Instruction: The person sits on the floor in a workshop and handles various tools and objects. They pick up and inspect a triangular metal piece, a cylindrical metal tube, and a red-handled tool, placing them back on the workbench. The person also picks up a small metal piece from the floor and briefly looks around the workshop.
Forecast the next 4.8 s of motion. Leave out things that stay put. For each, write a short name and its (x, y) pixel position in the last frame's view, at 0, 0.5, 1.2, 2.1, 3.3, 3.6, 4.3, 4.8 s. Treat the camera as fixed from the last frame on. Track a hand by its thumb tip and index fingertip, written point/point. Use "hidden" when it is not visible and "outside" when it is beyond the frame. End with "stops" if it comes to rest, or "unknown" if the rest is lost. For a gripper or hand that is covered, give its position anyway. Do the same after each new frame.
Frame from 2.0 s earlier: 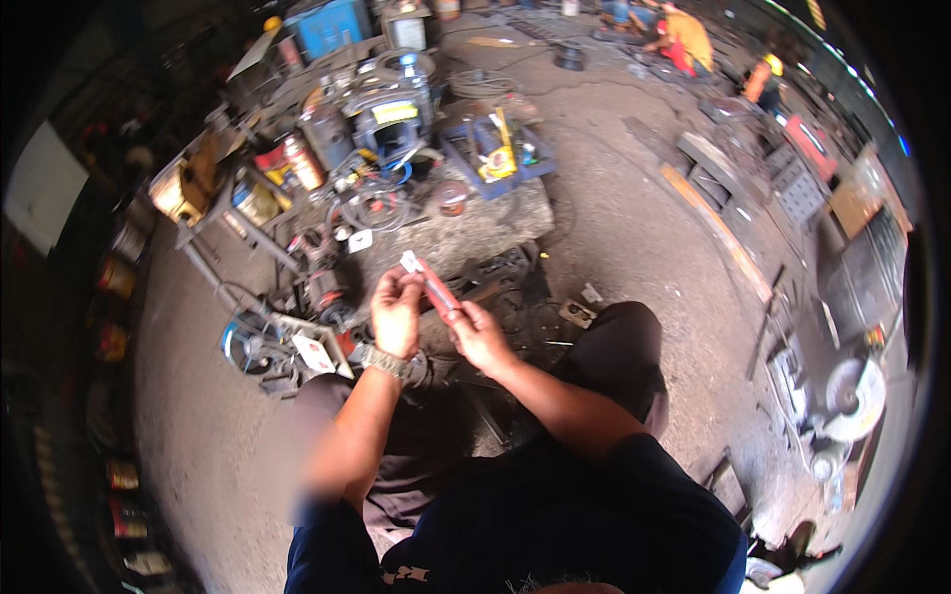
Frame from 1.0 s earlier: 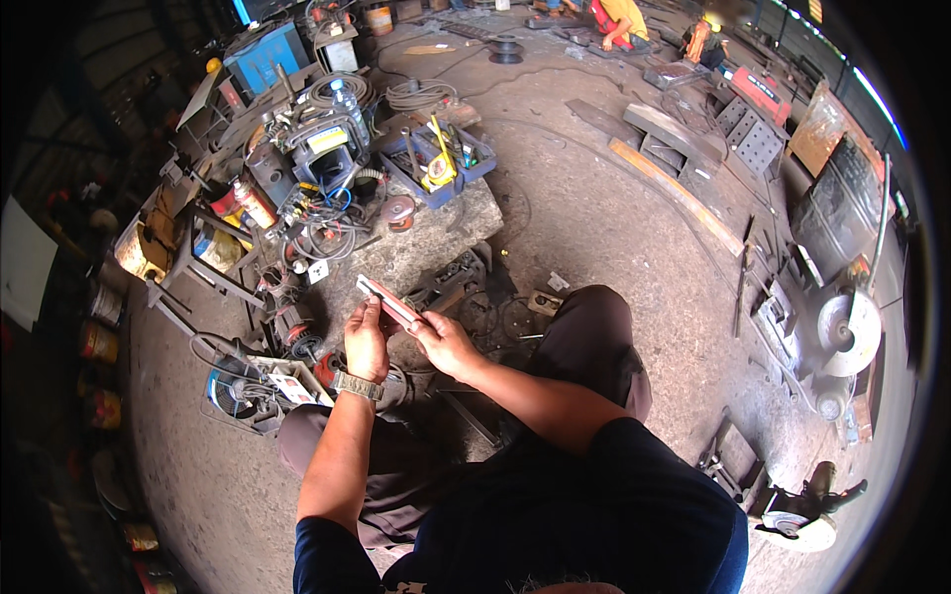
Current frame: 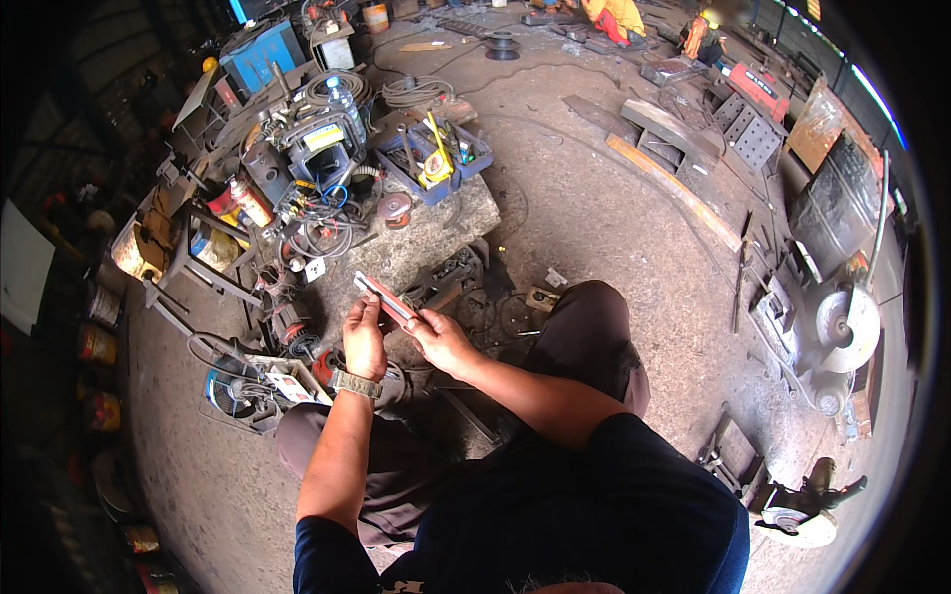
left hand: (371, 296)/(383, 295) (370, 296)/(387, 298) (403, 305)/(406, 302) (399, 303)/(399, 301) (412, 318)/(398, 303) stops
right hand: (408, 321)/(404, 327) (409, 320)/(404, 326) (415, 318)/(408, 323) (416, 320)/(420, 310) stops

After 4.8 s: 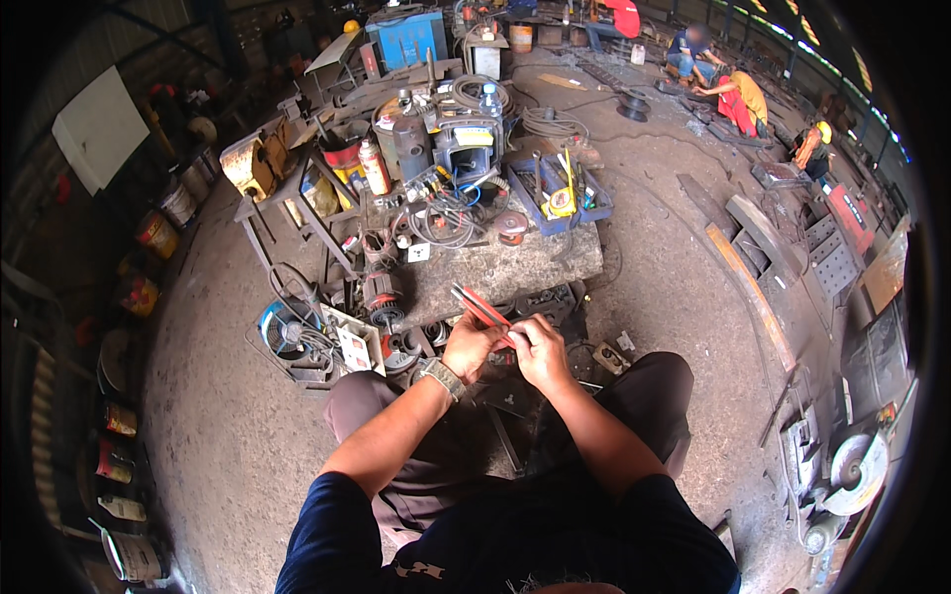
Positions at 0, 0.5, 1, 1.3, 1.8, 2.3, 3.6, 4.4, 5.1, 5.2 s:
red-handled utility knife: (484, 312) (483, 311) (485, 313) (483, 313) (485, 312) (485, 314) (481, 308) (520, 307) (530, 295) (531, 294)
left hand: (504, 327)/(498, 314) (496, 317)/(497, 313) (497, 318)/(498, 315) (494, 319)/(496, 316) (495, 320)/(497, 317) (494, 318)/(494, 316) (494, 314)/(495, 311) (533, 324)/(532, 314) (540, 317)/(537, 300) (540, 319)/(538, 301)
right hand: (515, 332)/(517, 329) (513, 333)/(517, 330) (514, 333)/(520, 330) (510, 334)/(516, 332) (513, 336)/(517, 333) (514, 333)/(520, 331) (511, 329)/(511, 324) (541, 334)/(538, 337) (546, 329)/(541, 326) (546, 332)/(542, 329)

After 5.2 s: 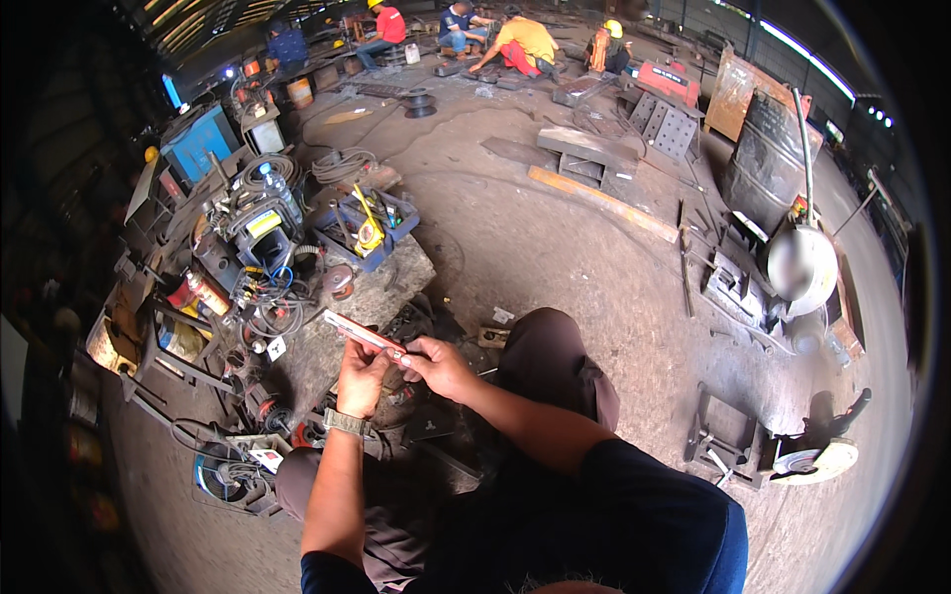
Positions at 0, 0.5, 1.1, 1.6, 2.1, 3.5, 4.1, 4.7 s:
red-handled utility knife: (367, 336) (358, 341) (386, 326) (357, 313) (355, 307) hidden hidden hidden
left hand: (390, 351)/(378, 337) (389, 352)/(377, 338) (398, 414)/(379, 390) (405, 431)/(391, 408) (440, 416)/(432, 389) outside (241, 392)/(249, 397) (396, 251)/(383, 276)
right hand: (404, 357)/(400, 357) (397, 359)/(395, 355) (401, 328)/(399, 332) (369, 318)/(374, 315) (385, 285)/(388, 274) (751, 332)/(751, 323) (731, 412)/(731, 407) (740, 194)/(735, 198)

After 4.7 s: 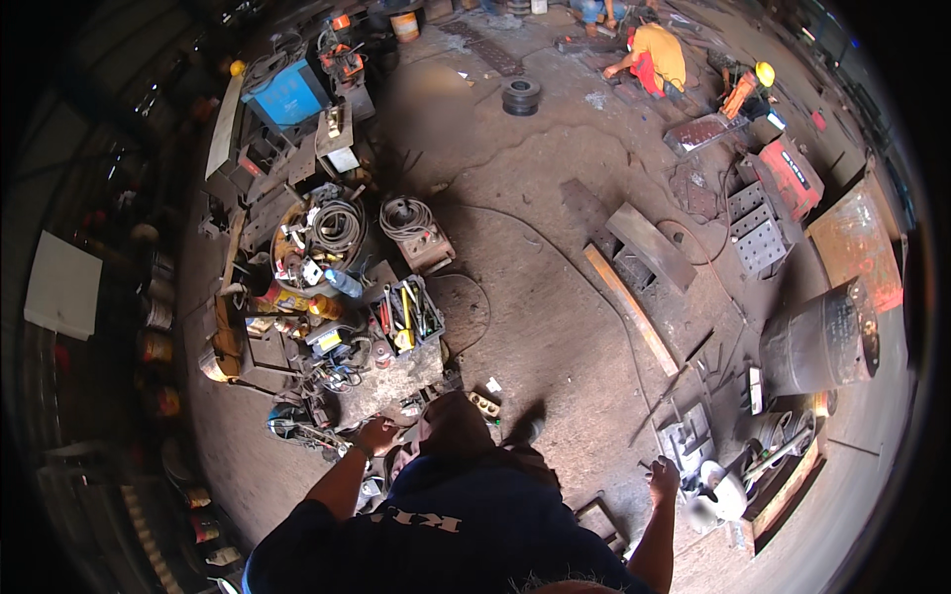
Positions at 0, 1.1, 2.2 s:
left hand: (397, 427)/(392, 425) (457, 190)/(452, 198) (419, 99)/(413, 109)
right hand: (651, 466)/(655, 459) (667, 296)/(668, 297) (561, 81)/(563, 83)

